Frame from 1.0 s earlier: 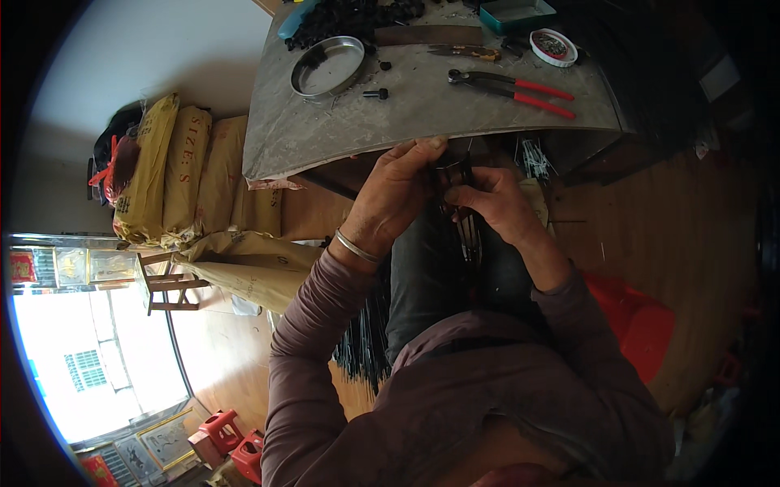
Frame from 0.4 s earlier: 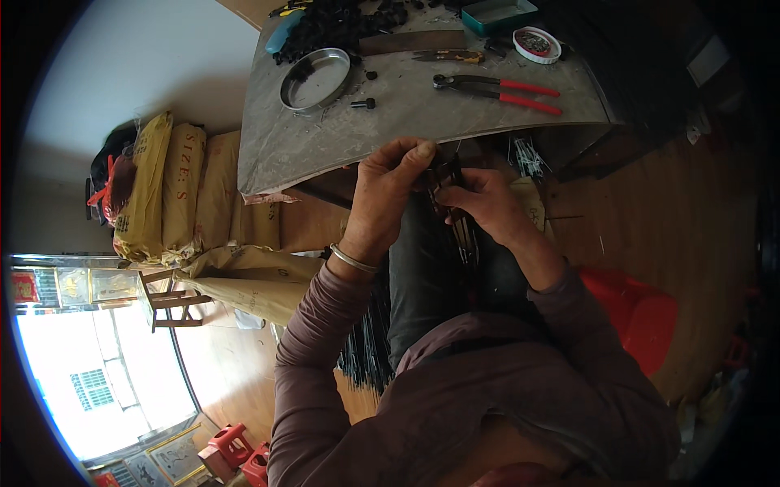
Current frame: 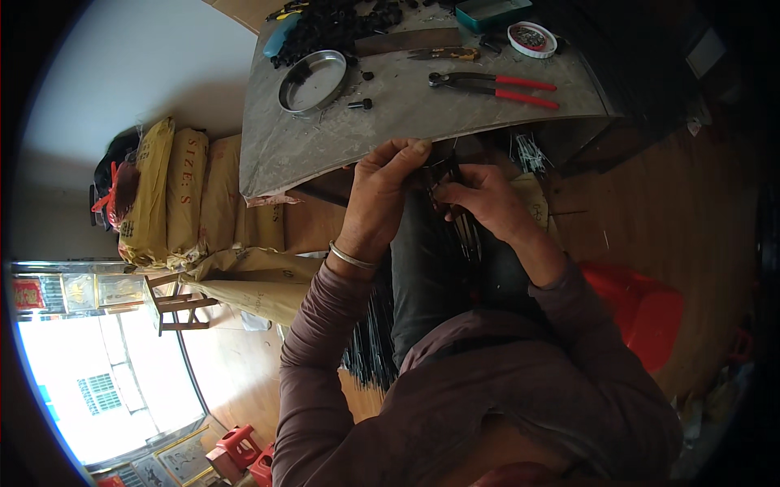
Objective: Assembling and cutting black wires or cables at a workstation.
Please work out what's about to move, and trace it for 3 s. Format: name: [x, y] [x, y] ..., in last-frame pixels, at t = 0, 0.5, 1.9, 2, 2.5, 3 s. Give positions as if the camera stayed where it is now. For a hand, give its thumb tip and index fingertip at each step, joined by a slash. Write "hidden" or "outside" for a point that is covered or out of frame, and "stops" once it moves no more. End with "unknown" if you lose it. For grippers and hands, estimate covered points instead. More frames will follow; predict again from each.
left hand: [418, 145]/[427, 148] [415, 150]/[425, 153] [424, 168]/[420, 147] [424, 167]/[421, 147] [438, 171]/[437, 152] [449, 204]/[468, 185]
right hand: [437, 191]/[437, 197] [435, 196]/[432, 197] [444, 181]/[447, 187] [444, 183]/[449, 188] [448, 185]/[447, 185] [457, 220]/[451, 213]

